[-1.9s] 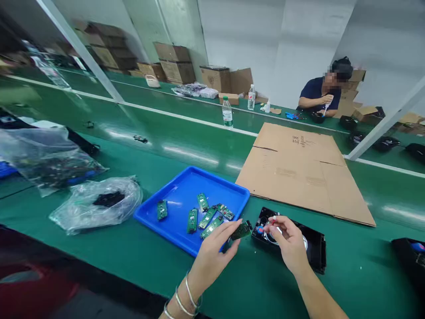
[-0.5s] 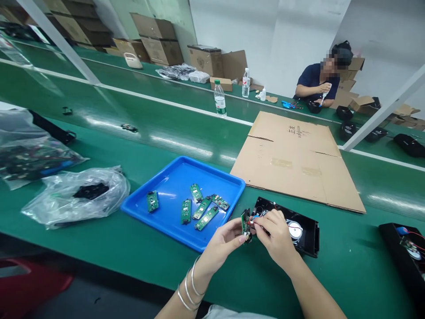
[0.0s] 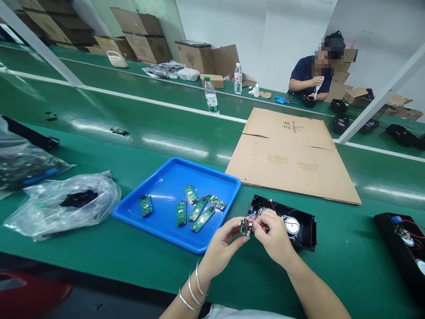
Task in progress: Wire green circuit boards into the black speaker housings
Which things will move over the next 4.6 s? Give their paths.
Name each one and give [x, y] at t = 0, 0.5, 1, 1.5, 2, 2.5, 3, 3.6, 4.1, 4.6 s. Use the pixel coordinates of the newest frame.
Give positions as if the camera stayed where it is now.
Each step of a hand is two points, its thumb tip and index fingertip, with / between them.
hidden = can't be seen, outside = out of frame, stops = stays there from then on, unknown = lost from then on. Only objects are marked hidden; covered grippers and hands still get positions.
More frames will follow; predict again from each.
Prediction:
green circuit board: [245, 226] [242, 226] [244, 227] [248, 223] [270, 216] [273, 217] [272, 216] [270, 218] [265, 220] [270, 218]
left hand: [248, 237]/[251, 223] [247, 238]/[250, 225] [248, 236]/[250, 228] [259, 233]/[253, 222] [275, 225]/[274, 216] [273, 226]/[275, 224] [273, 225]/[276, 221] [271, 225]/[277, 218] [269, 227]/[269, 217] [275, 220]/[272, 217]
right hand: [256, 222]/[260, 235] [252, 222]/[247, 231] [252, 224]/[247, 233] [304, 214]/[296, 213] [286, 220]/[282, 222] [279, 224]/[276, 229] [279, 223]/[276, 231] [275, 221]/[273, 221] [278, 213]/[274, 213] [288, 226]/[283, 228]

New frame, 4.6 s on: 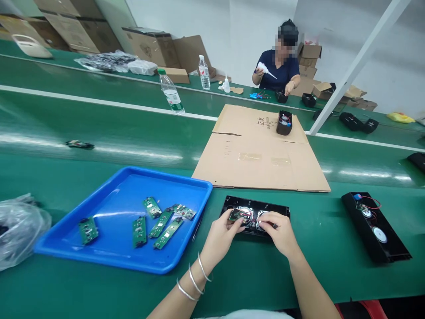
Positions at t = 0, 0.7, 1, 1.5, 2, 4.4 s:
black speaker housing: [256, 219] [256, 219] [256, 219] [256, 219] [253, 219] [354, 210]
left hand: [245, 218]/[244, 215] [250, 220]/[251, 221] [249, 217]/[251, 215] [247, 219]/[251, 215] [246, 219]/[245, 219] unknown
right hand: [260, 221]/[255, 224] [252, 221]/[249, 231] [251, 219]/[249, 226] [250, 218]/[248, 217] [265, 247]/[264, 201] [244, 148]/[246, 142]

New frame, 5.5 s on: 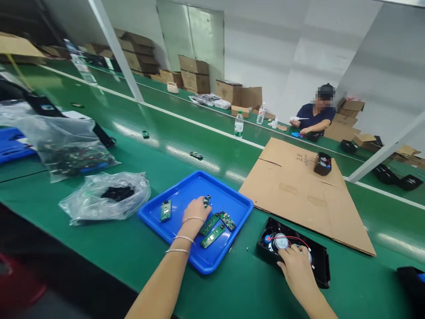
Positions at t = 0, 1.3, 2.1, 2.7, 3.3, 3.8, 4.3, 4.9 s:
green circuit board: [207, 202] [254, 235] [257, 241] [259, 256] [273, 243] [276, 243] stops
left hand: [215, 204]/[212, 200] [259, 240]/[252, 232] [262, 246]/[262, 234] [274, 259]/[270, 246] [285, 248]/[281, 236] [287, 247]/[285, 239] [283, 249]/[287, 241] [286, 246]/[289, 238]
right hand: [282, 259]/[278, 258] [268, 239]/[263, 245] [269, 238]/[263, 244] [302, 247]/[301, 252] [295, 240]/[292, 242] [286, 246]/[285, 250] [285, 246]/[286, 251] [287, 243]/[287, 246]

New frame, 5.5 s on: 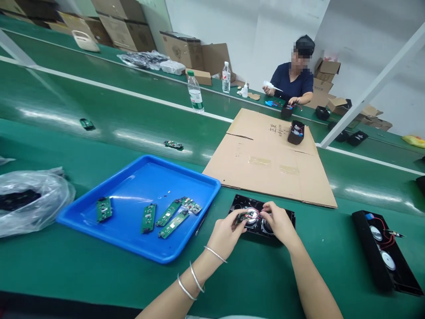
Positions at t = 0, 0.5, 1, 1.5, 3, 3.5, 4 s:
black speaker housing: [262, 221] [262, 221] [262, 221] [262, 221] [259, 221] [336, 243] [360, 252]
green circuit board: [240, 219] [245, 213] [246, 210] [247, 209] [244, 217] hidden hidden
left hand: [247, 221]/[252, 212] [249, 214]/[249, 206] [252, 213]/[250, 208] [255, 212]/[251, 209] [254, 221]/[246, 218] unknown
right hand: [260, 216]/[259, 210] [260, 219]/[256, 222] [256, 215]/[253, 218] [256, 215]/[254, 221] [267, 248]/[272, 201] [329, 262]/[357, 249] [357, 259]/[380, 263]

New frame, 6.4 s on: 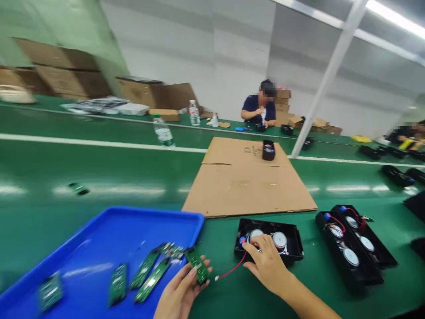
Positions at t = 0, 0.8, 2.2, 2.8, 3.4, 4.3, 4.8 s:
green circuit board: [197, 265] [190, 271] [207, 266] [226, 265] [259, 238] [263, 235] [262, 238]
left hand: [197, 267]/[201, 264] [204, 268]/[195, 269] [218, 276]/[221, 259] [233, 272]/[233, 260] [264, 242]/[263, 232] [268, 240]/[269, 237] [265, 241]/[270, 240]
right hand: [245, 261]/[240, 247] [216, 257]/[213, 263] [217, 261]/[216, 269] [262, 234]/[257, 235] [276, 232]/[273, 237] [272, 240]/[271, 246] [269, 240]/[268, 247]

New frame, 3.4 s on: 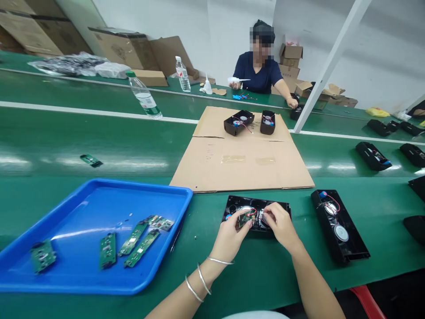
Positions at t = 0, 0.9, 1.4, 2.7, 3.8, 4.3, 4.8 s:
left hand: [252, 221]/[253, 211] [256, 220]/[258, 216] [253, 221]/[259, 219] [252, 220]/[257, 212] [250, 217]/[255, 215] [250, 221]/[257, 218] [248, 219]/[251, 215]
right hand: [266, 212]/[263, 216] [261, 219]/[259, 226] [257, 220]/[256, 225] [264, 214]/[260, 214] [255, 217]/[253, 223] [255, 217]/[252, 216] [266, 245]/[262, 200]

